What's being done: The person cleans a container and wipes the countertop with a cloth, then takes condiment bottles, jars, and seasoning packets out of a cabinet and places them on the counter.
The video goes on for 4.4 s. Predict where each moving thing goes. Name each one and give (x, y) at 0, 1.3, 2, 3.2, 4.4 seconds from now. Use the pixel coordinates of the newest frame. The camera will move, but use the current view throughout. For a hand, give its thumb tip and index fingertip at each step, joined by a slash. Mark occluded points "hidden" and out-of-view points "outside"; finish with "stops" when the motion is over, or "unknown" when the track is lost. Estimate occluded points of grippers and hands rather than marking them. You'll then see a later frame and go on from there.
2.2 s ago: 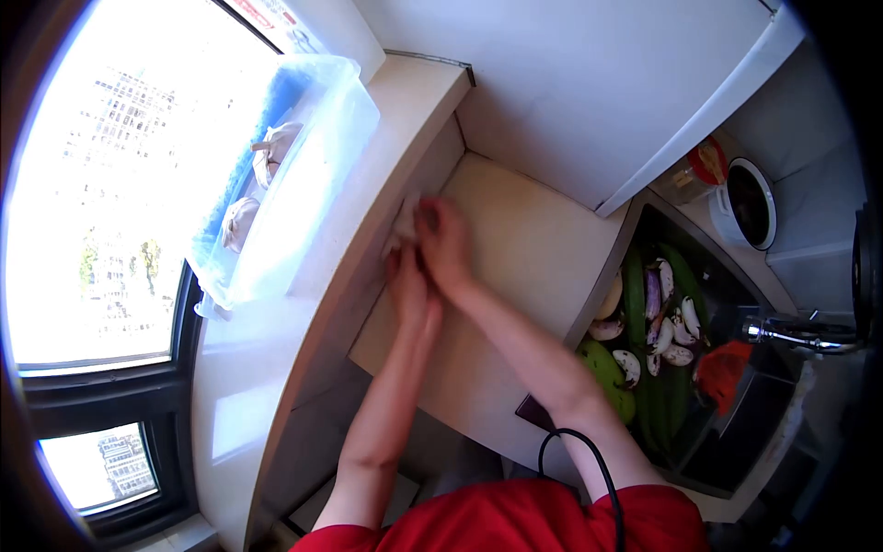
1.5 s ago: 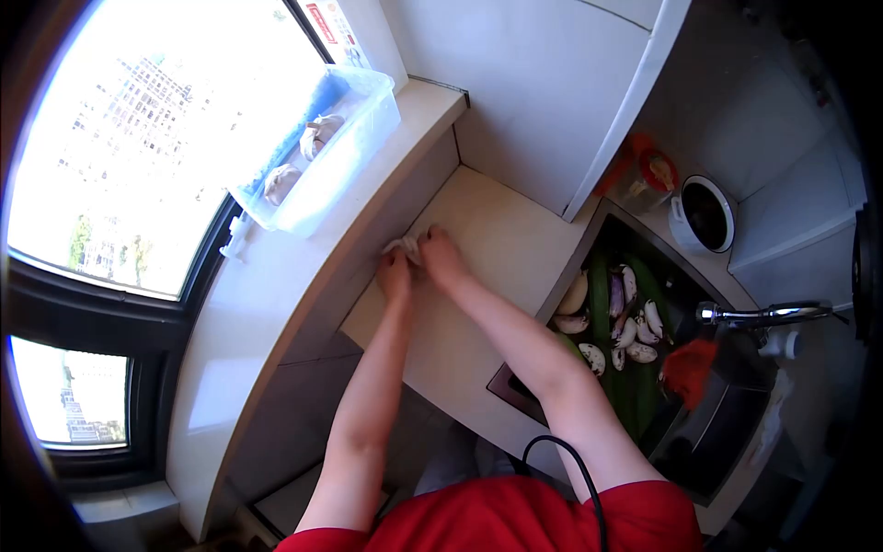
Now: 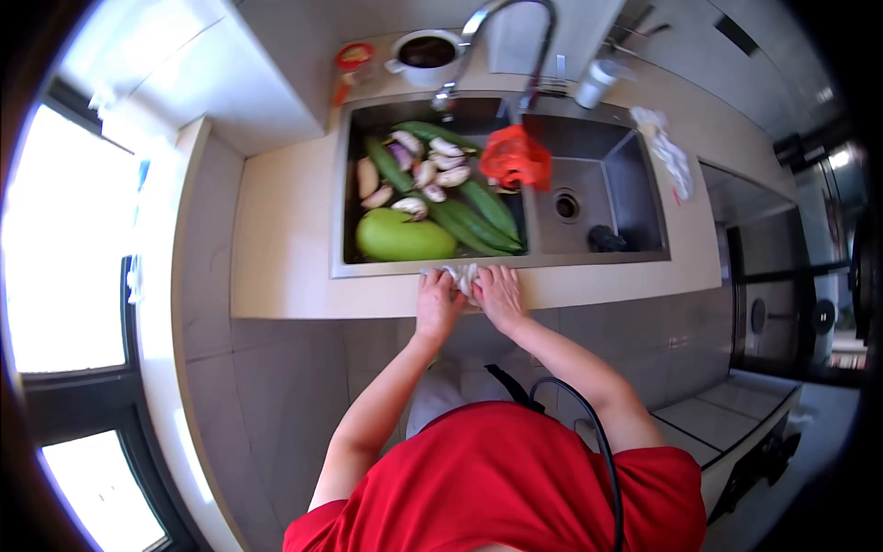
white wiping cloth: (465, 280) (593, 207) (661, 239) (711, 254) (702, 464)
left hand: (458, 294)/(453, 282) (709, 187)/(716, 183) (715, 254)/(713, 245) (780, 264)/(775, 251) (752, 480)/(747, 479)
right hand: (473, 287)/(478, 274) (690, 198)/(689, 183) (730, 272)/(728, 262) (780, 274)/(772, 265) (746, 487)/(742, 484)

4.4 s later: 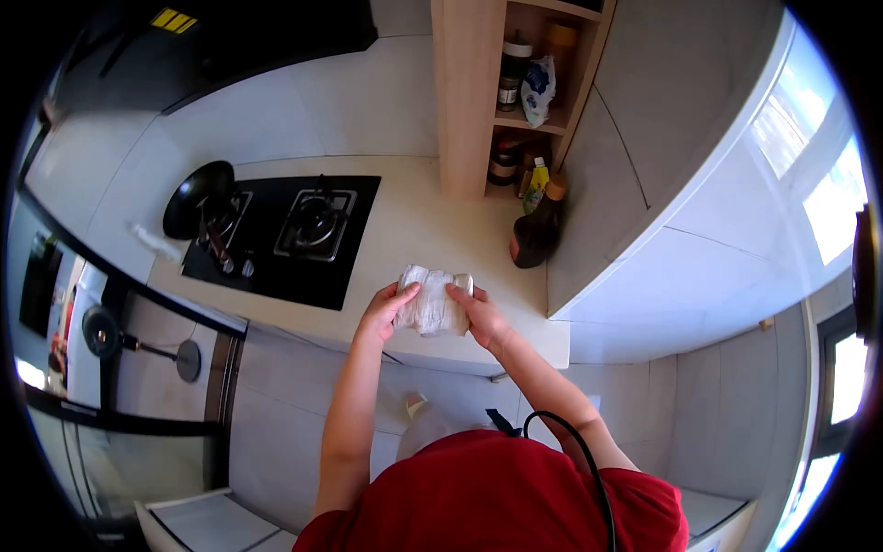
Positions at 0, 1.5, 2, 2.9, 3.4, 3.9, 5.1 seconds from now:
white wiping cloth: (433, 302) (429, 279) stops
brown sauce bottle with orange cap: (538, 228) (549, 310) outside hidden hidden hidden hidden
left hand: (417, 283)/(420, 284) (544, 327)/(552, 315) outside unknown
right hand: (451, 285)/(446, 287) (553, 327)/(586, 320) outside unknown

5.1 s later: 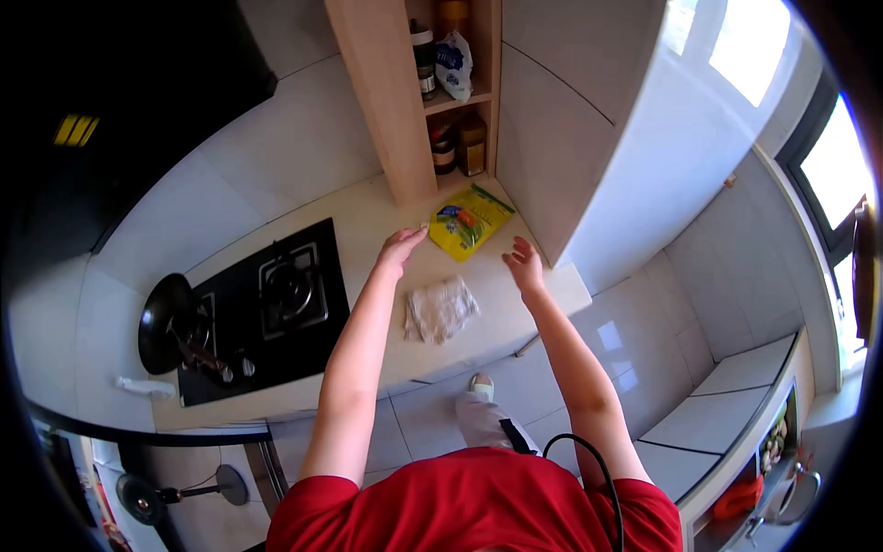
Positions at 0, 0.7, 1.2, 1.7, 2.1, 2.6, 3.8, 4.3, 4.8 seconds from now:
yellow seasoning pouch: (469, 221) (473, 195) (506, 221) (614, 509) outside hidden hidden hidden hidden
left hand: (425, 230)/(416, 230) (430, 174)/(436, 164) (475, 208)/(482, 210) (618, 504)/(620, 503) outside unknown
right hand: (501, 254)/(515, 238) (493, 182)/(490, 170) (524, 226)/(520, 223) outside/(620, 542) outside unknown

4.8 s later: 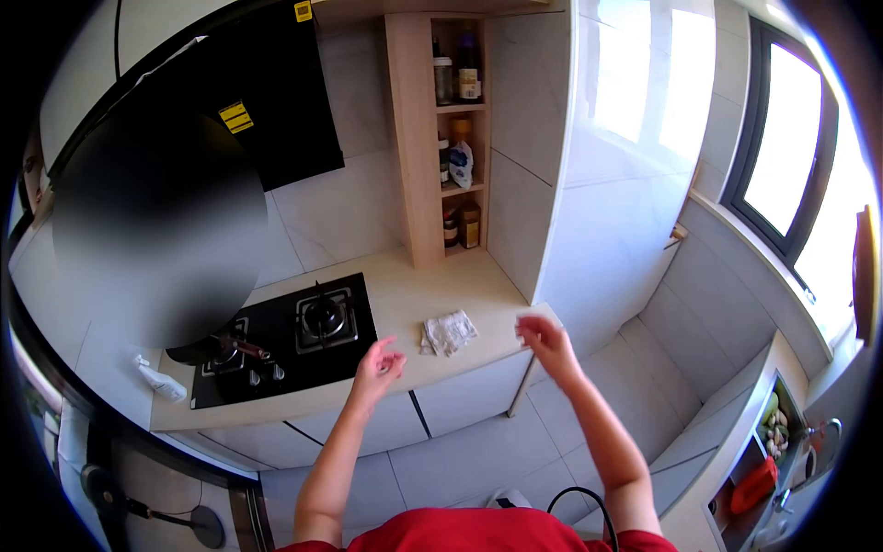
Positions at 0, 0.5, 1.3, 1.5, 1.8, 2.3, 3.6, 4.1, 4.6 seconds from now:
clear jar with white and gray lid: (443, 79) (443, 79) (442, 72) (442, 71) (446, 70) (442, 64) (404, 145) (561, 260) outside
soy sauce bottle with purple neck: (469, 72) (469, 72) (469, 72) (469, 72) (469, 72) (469, 72) (481, 77) (611, 328) outside
left hand: (404, 360)/(395, 339) (450, 119)/(420, 98) (441, 74)/(439, 65) (437, 82)/(436, 72) (448, 90)/(436, 73) (460, 78)/(438, 60) (425, 154)/(404, 135) (563, 290)/(564, 255) outside
right hand: (525, 331)/(520, 321) (464, 80)/(473, 70) (438, 67)/(456, 51) (438, 67)/(455, 50) (442, 67)/(461, 51) (449, 60)/(460, 47) (468, 65)/(485, 57) (596, 311)/(621, 304) unknown

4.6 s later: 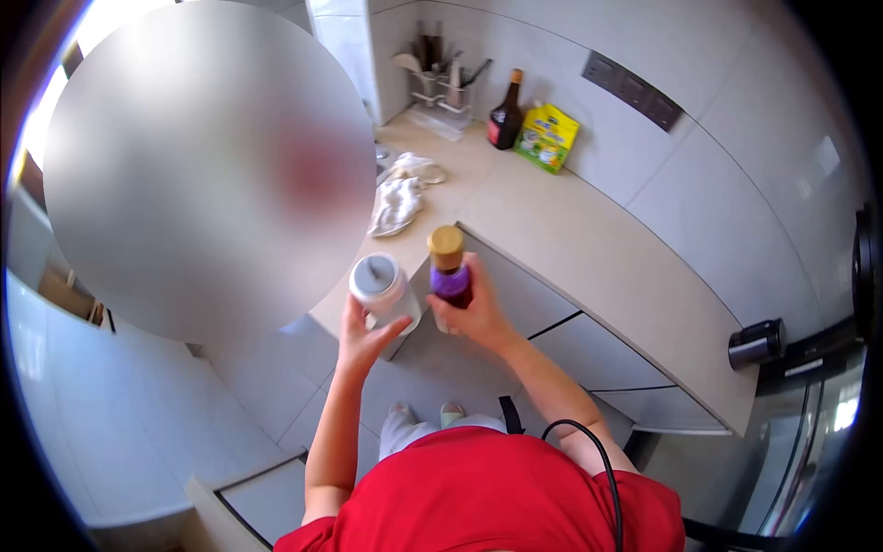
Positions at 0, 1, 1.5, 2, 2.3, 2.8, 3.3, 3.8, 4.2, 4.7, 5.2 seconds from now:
clear jar with white and gray lid: (384, 293) (573, 150) (577, 156) (584, 163) stops
soy sauce bottle with purple neck: (450, 280) (599, 155) (604, 157) (607, 168) stops
left hand: (409, 320)/(375, 279) (580, 154)/(571, 135) (584, 161)/(574, 142) (509, 218)/(511, 224) (401, 392)/(394, 385) outside unknown
right hand: (433, 300)/(448, 268) (594, 140)/(608, 139) (597, 143)/(612, 141) (614, 205)/(608, 209) (493, 287)/(485, 289) (266, 541)/(268, 541) unknown

